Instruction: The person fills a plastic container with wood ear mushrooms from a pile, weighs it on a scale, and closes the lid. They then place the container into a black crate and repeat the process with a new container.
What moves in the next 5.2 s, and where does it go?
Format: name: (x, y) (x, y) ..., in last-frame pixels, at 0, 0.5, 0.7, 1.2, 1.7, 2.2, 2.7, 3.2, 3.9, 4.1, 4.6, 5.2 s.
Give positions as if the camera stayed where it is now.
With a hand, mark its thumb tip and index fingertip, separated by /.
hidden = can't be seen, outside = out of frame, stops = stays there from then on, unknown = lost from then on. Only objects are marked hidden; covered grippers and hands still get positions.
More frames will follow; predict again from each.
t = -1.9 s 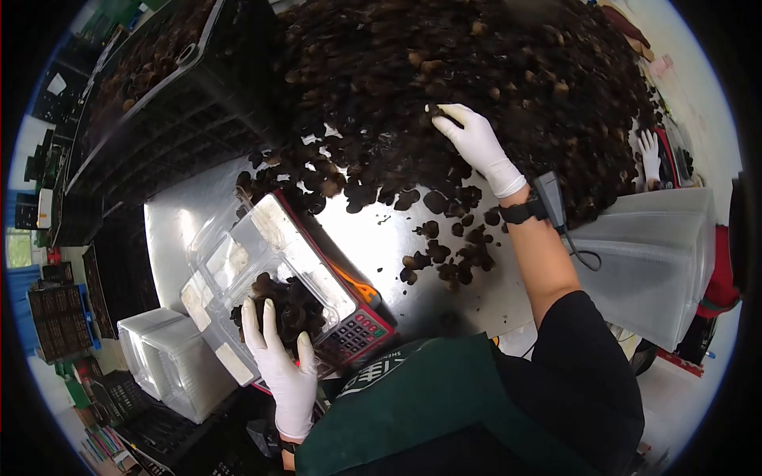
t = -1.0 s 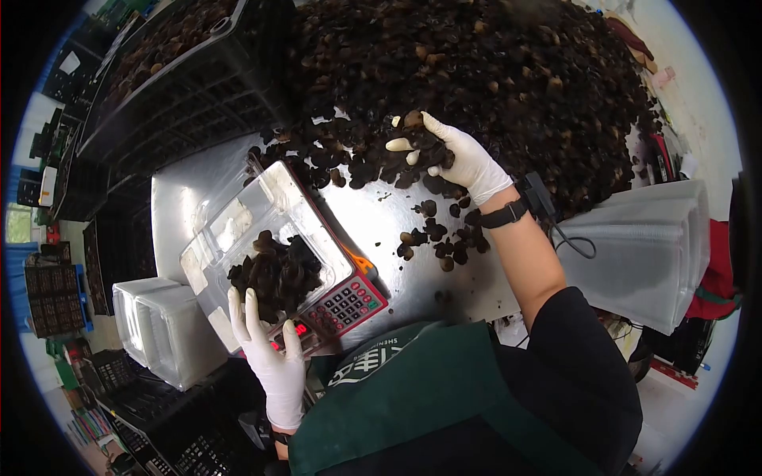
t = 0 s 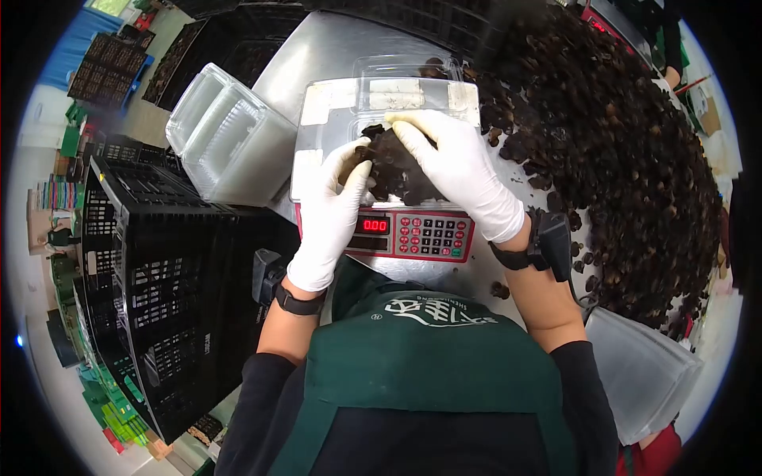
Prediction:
handful of wood ear mushrooms: (405, 169) (485, 188) (468, 258) (473, 189) (441, 181) (450, 224) (455, 241) (460, 241) (472, 232) (446, 214) (427, 222) (393, 183)
left hand: (370, 167)/(368, 144) (352, 200)/(352, 180) (432, 258)/(442, 228) (373, 156)/(370, 141) (378, 168)/(379, 168) (429, 233)/(430, 229) (432, 243)/(431, 237) (441, 247)/(439, 240) (406, 279)/(403, 275) (392, 250)/(396, 240) (408, 238)/(405, 237) (373, 222)/(362, 223)
right hand: (398, 136)/(393, 124) (467, 170)/(456, 148) (451, 255)/(442, 230) (470, 187)/(469, 170) (430, 174)/(430, 137) (442, 225)/(448, 215) (452, 240)/(444, 216) (461, 234)/(448, 223) (466, 231)/(462, 229) (446, 205)/(434, 203) (422, 228)/(420, 215) (385, 200)/(393, 182)

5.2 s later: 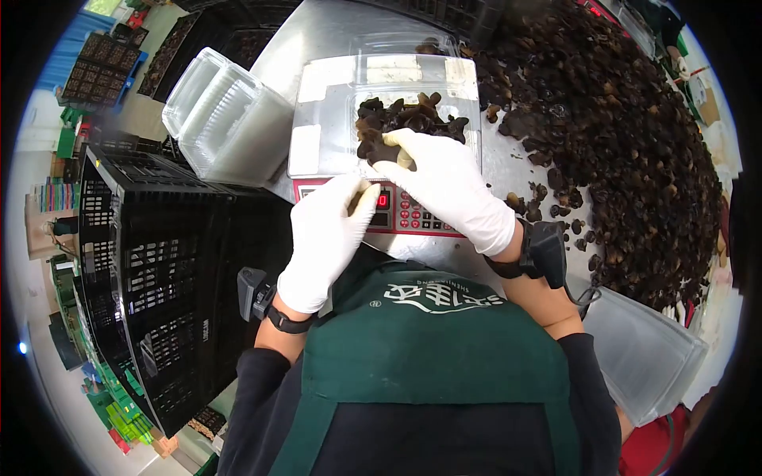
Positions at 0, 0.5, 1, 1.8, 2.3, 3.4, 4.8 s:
clear plastic clamshell container: (411, 117) (411, 117) (411, 117) (411, 117) (411, 117) (406, 129) (98, 217)
handful of wood ear mushrooms: (393, 155) (454, 223) (438, 206) (411, 132) (411, 132) (406, 129) (98, 218)
wood ear mushroom piece: hidden hidden hidden (525, 165) (510, 189) (488, 187) (505, 217)
left hand: (374, 191)/(363, 193) (447, 239)/(455, 218) (416, 208)/(420, 201) (317, 126)/(316, 109) (315, 87)/(299, 83) (353, 173)/(334, 126) (85, 239)/(94, 234)
right hand: (386, 168)/(393, 151) (427, 214)/(432, 190) (448, 220)/(443, 180) (539, 136)/(520, 141) (507, 171)/(496, 166) (475, 153)/(464, 165) (491, 182)/(475, 201)

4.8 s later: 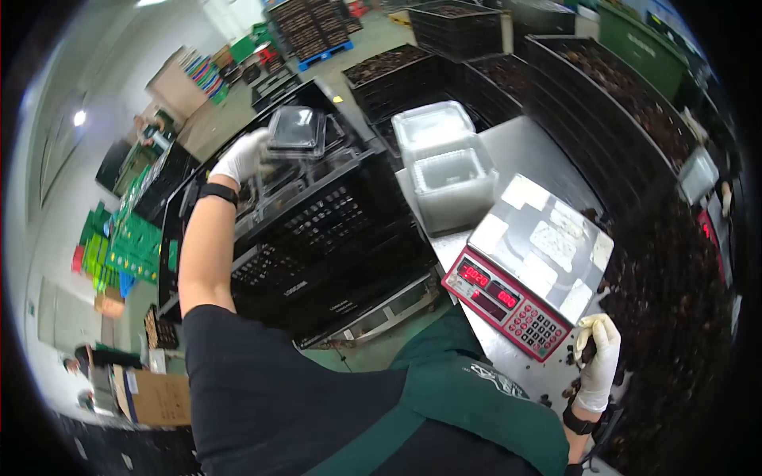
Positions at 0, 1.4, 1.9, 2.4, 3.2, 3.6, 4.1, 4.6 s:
wood ear mushroom piece: (587, 349) (581, 275) (575, 268) stops
handful of wood ear mushrooms: hidden hidden (646, 334) (628, 328) (632, 297) (531, 252) (531, 259) (531, 259)
left hand: (272, 131)/(278, 136) (540, 290)/(555, 287) (544, 304)/(559, 298) (545, 305)/(559, 299) (539, 262)/(556, 242) (542, 276)/(557, 230) (538, 275)/(560, 244) (542, 277)/(561, 247)
right hand: (598, 318)/(582, 327) (592, 282)/(591, 271) (638, 329)/(662, 320) (628, 324)/(641, 308) (656, 278)/(648, 263) (544, 265)/(555, 243) (609, 339)/(638, 325) (612, 332)/(623, 321)

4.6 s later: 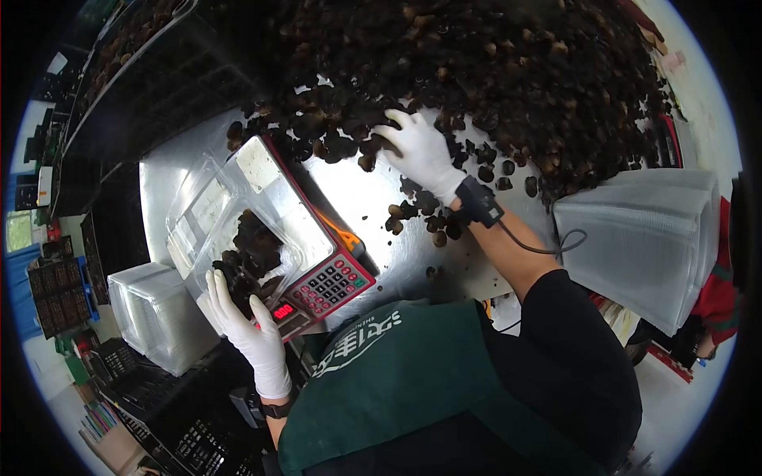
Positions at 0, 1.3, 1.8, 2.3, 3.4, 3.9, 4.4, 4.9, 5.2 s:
handful of wood ear mushrooms: (383, 137) (442, 119) (322, 166) (250, 268) (251, 260) stops
few wood ear mushroom pieces: hidden hidden hidden hidden hidden hidden (431, 137) (429, 122) (408, 131)
left hand: (251, 298)/(216, 273) (249, 300)/(217, 273) (236, 306)/(203, 285) (225, 300)/(198, 278) (205, 306)/(168, 290) (199, 343)/(170, 332) (201, 341)/(174, 325) stops
right hand: (386, 151)/(379, 130) (440, 97)/(433, 94) (288, 156)/(272, 160) (213, 275)/(203, 266) (415, 154)/(407, 145) (455, 131)/(442, 124) (430, 146)/(429, 135) (419, 126)/(423, 117) (406, 138)/(405, 127)

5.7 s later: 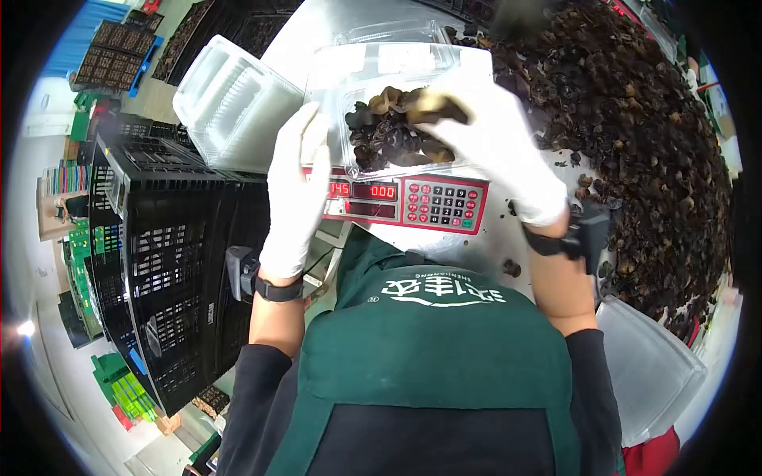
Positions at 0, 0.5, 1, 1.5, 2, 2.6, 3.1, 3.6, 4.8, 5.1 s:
clear plastic clamshell container: (399, 117) (399, 117) (399, 117) (405, 113) (410, 122) (422, 146) (114, 294) (116, 240) hidden hidden
clear plastic clamshell container: hidden hidden hidden hidden hidden hidden hidden hidden (356, 66) (400, 100)
handful of wood ear mushrooms: (399, 133) (399, 133) (399, 133) (406, 125) (410, 120) (426, 143) (123, 280) hidden hidden hidden
few wood ear mushroom pieces: (436, 111) (406, 113) (403, 111) (406, 109) (410, 107) hidden hidden hidden hidden hidden
left hand: (324, 146)/(314, 109) (370, 160)/(376, 107) (330, 57)/(319, 25) (341, 51)/(327, 17) (346, 160)/(340, 119) (331, 252)/(293, 165) (95, 332)/(83, 292) (101, 246)/(89, 232) (373, 162)/(380, 147) (469, 257)/(502, 243)
right hand: (432, 121)/(433, 95) (423, 148)/(411, 93) (504, 144)/(506, 116) (516, 168)/(514, 147) (481, 138)/(473, 116) (495, 203)/(497, 138) (242, 258)/(231, 200) (480, 231)/(465, 204) (588, 247)/(599, 241) (591, 229)/(603, 219)

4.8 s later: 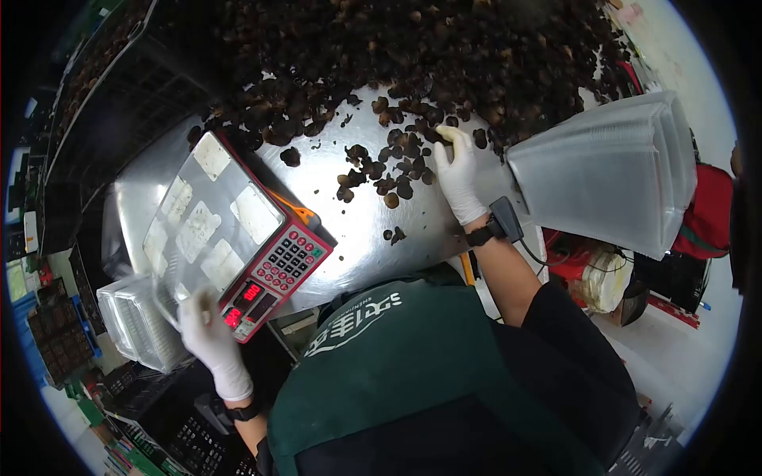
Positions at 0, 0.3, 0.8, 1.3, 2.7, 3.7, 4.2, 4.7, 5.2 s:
clear plastic clamshell container: (155, 250) (195, 234) stops
small mushroom scraps: (387, 169) (385, 168) (379, 172) (485, 224) hidden hidden hidden hidden hidden
left hand: (211, 296)/(202, 287) (320, 286)/(321, 258) (398, 196)/(352, 151) (486, 234)/(484, 205) (359, 261)/(370, 239) (368, 269)/(373, 242) stops
right hand: (436, 146)/(440, 130) (420, 132)/(421, 113) (383, 158)/(371, 144) (490, 218)/(488, 211) (379, 152)/(375, 143) (297, 103)/(293, 100) (271, 60)/(252, 45) (338, 132)/(320, 111) (251, 71)/(236, 48)

